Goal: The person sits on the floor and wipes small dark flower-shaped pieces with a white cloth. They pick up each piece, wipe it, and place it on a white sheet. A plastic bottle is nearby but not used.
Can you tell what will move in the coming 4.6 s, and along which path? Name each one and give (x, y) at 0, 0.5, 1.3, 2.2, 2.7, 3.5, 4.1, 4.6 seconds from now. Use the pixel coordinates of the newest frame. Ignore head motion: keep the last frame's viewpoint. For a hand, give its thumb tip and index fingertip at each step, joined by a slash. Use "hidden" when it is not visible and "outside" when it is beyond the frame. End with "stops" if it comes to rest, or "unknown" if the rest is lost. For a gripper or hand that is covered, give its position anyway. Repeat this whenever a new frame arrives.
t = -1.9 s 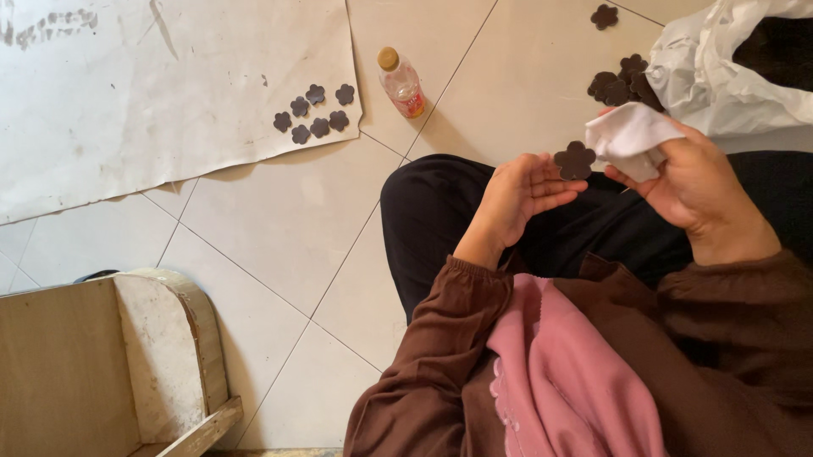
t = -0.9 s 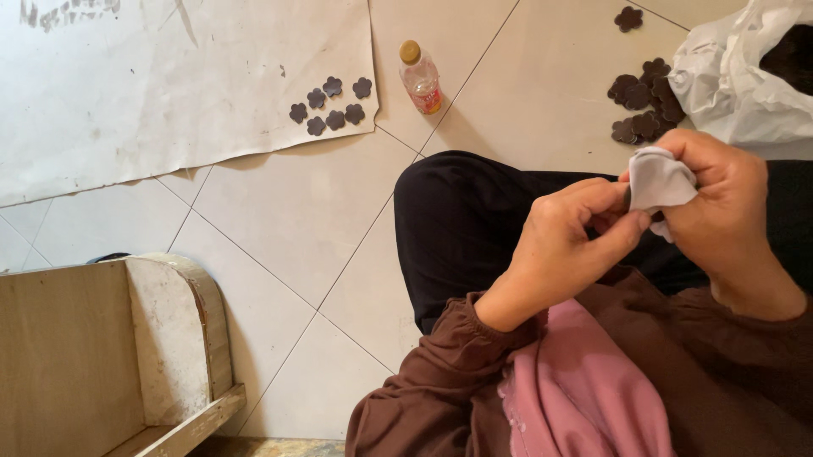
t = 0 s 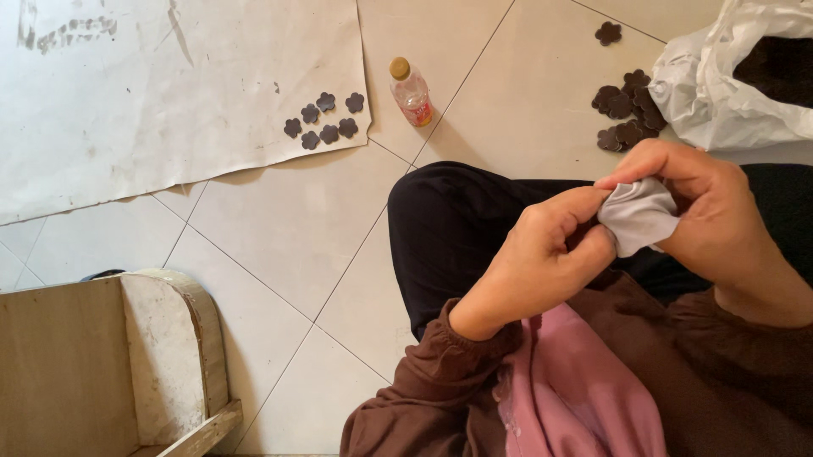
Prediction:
dark flower-shaped piece: (603, 213) hidden hidden (609, 193) (618, 194) (598, 192) (596, 203) (580, 190)
white cloth: (638, 216) (627, 222) (631, 205) (683, 162) (662, 192) (651, 195) (718, 187) (662, 223)
left hand: (603, 233)/(621, 225) (607, 232)/(622, 218) (606, 227)/(623, 218) (595, 223)/(624, 207) (626, 215)/(633, 238) (579, 210)/(614, 201) (586, 217)/(567, 166) (565, 208)/(569, 186)
right hand: (609, 216)/(612, 190) (600, 205)/(622, 203) (602, 188)/(618, 201) (704, 128)/(651, 137) (644, 166)/(649, 187) (620, 181)/(621, 175) (697, 143)/(652, 142) (681, 200)/(645, 193)

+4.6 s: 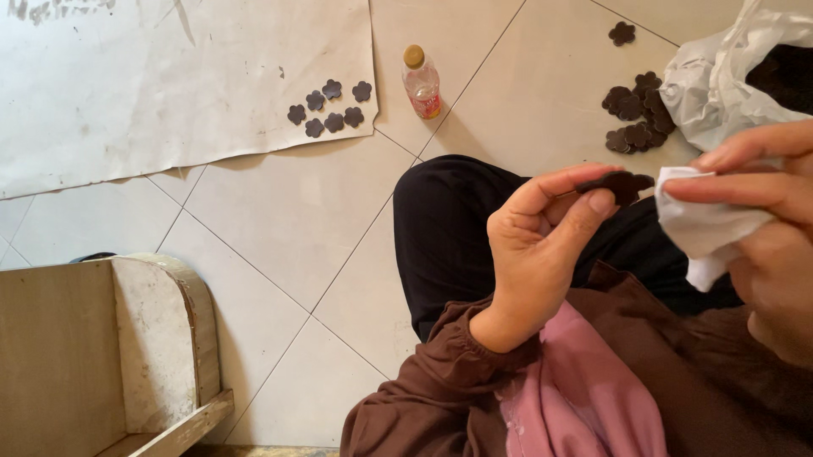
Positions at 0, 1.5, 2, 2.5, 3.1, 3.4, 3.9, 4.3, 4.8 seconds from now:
dark flower-shaped piece: (616, 185) (603, 135) (637, 165) (613, 133) (663, 158) (659, 136) (628, 126) (630, 126) (620, 148)
white cloth: (701, 222) (608, 161) (678, 182) (630, 154) (690, 165) (679, 140) (642, 141) (642, 140) (711, 155)
left hand: (599, 203)/(605, 182) (609, 220)/(587, 147) (612, 204)/(618, 157) (626, 201)/(606, 131) (645, 200)/(647, 162) (680, 221)/(642, 142) (651, 224)/(613, 141) (652, 222)/(615, 136) (600, 188)/(602, 143)
right hand: (723, 199)/(685, 191) (609, 164)/(612, 144) (665, 146)/(649, 136) (639, 141)/(636, 116) (691, 141)/(679, 130) (689, 122)/(679, 104) (634, 158)/(645, 144) (635, 147)/(646, 139) (709, 163)/(717, 130)

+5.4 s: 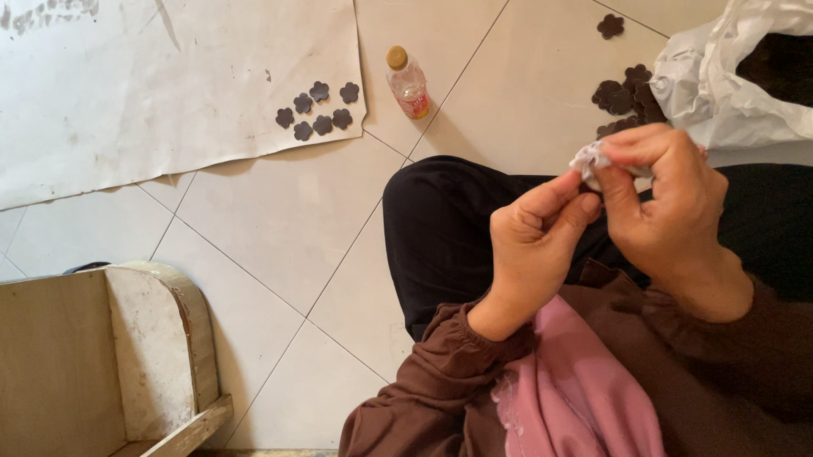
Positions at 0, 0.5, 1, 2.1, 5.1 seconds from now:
dark flower-shaped piece: hidden hidden (574, 156) (553, 153) (269, 128)
white cloth: (591, 161) (590, 169) (590, 160) (592, 132) hidden
left hand: (595, 200)/(592, 171) (588, 197)/(594, 181) (562, 182)/(560, 147) (526, 173)/(526, 148) (381, 88)/(339, 29)
right hand: (602, 158)/(626, 152) (589, 182)/(602, 171) (595, 162)/(605, 152) (589, 125)/(595, 114) unknown

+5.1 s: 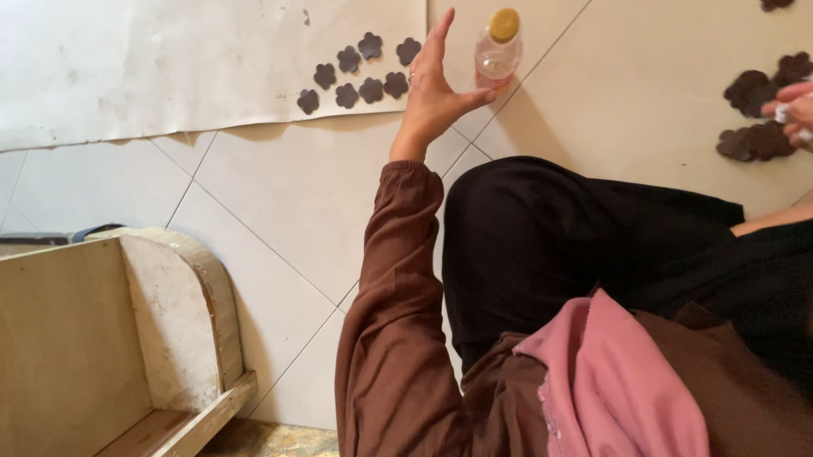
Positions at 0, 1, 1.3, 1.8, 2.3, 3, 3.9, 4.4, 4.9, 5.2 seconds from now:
white cloth: hidden (782, 106) (805, 102) (768, 105) (784, 107) (784, 93) hidden hidden hidden outside
plastic bottle with yellow cap: (498, 56) (633, 93) (623, 95) (601, 99) (614, 76) (615, 75) (570, 42) stops
dark flower-shaped piece: hidden (760, 147) (760, 147) (760, 147) (760, 147) (760, 147) (760, 147) (759, 131) (757, 114) (672, 98)
left hand: (488, 95)/(446, 8) (672, 108)/(701, 59) (671, 107)/(708, 61) (664, 93)/(701, 67) (702, 65)/(735, 52) (667, 82)/(714, 43) (642, 50)/(581, 6) outside (781, 113)/(773, 100) (700, 96)/(692, 69)

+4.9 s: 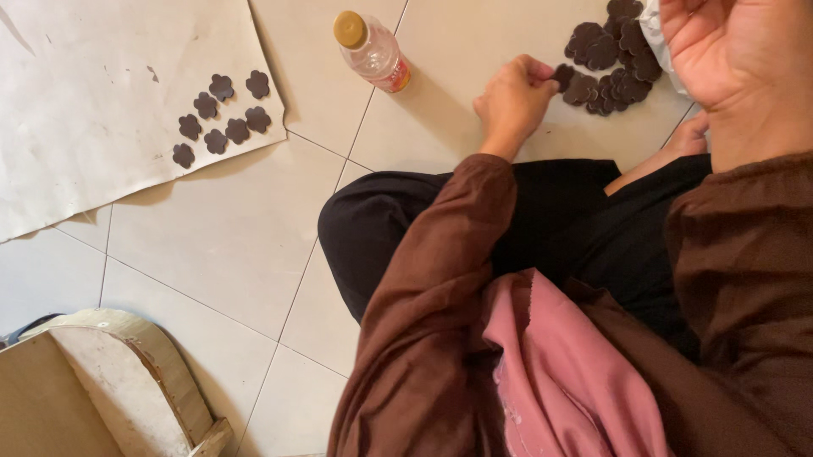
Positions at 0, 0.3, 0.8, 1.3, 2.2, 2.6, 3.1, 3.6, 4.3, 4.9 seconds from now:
white cloth: hidden (568, 23) (518, 58) (467, 62) (458, 69) (454, 63) (446, 53) (460, 62) (469, 73) (471, 61)
dark flower-shaped piece: (563, 77) (489, 78) (484, 75) (475, 72) stops
left hand: (560, 80)/(552, 69) (491, 78)/(477, 54) (476, 120)/(475, 84) (482, 127)/(472, 78) (483, 126)/(467, 81) (478, 130)/(464, 81) (479, 130)/(462, 82) (479, 130)/(464, 83) (480, 138)/(466, 92) (475, 144)/(468, 84)
right hand: outside (591, 9)/(589, 1) (523, 53)/(519, 44) (471, 62)/(469, 60) (460, 69)/(461, 65) (454, 58)/(455, 55) (448, 50)/(447, 52) (463, 52)/(459, 52) (477, 67)/(471, 66) (473, 61)/(473, 63)

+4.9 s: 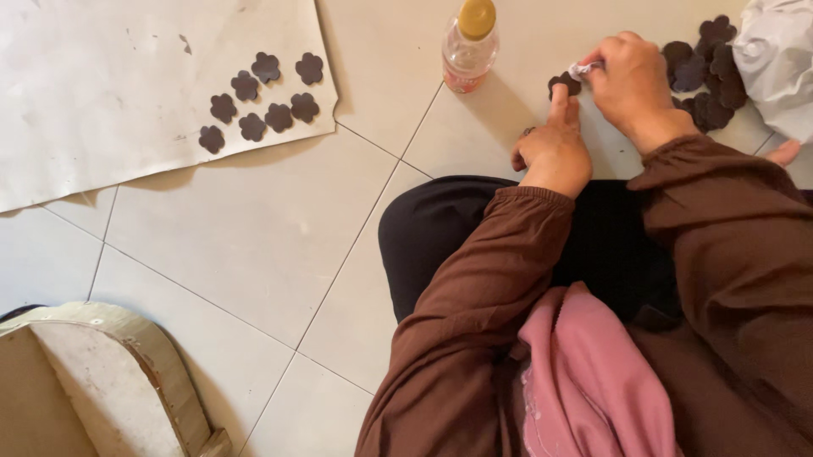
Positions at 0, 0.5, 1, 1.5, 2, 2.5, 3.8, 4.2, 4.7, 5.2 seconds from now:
white cloth: (582, 70) (576, 79) (577, 54) (621, 52) (576, 61) (575, 67) (572, 104) (571, 99) (667, 27) (618, 55)
left hand: (567, 159)/(565, 93) (570, 159)/(568, 94) (565, 156)/(572, 91) (569, 88)/(571, 72) (560, 53)/(560, 49) (559, 60)/(559, 56) (562, 58)/(553, 51) (558, 55)/(552, 51) (566, 71)/(561, 52) (561, 53)/(559, 47)
right hand: (585, 69)/(584, 72) (586, 64)/(582, 68) (569, 55)/(575, 53) (620, 56)/(626, 48) (577, 60)/(579, 57) (581, 70)/(579, 69) (585, 104)/(577, 105) (582, 100)/(571, 99) (674, 33)/(675, 24) (622, 59)/(622, 50)

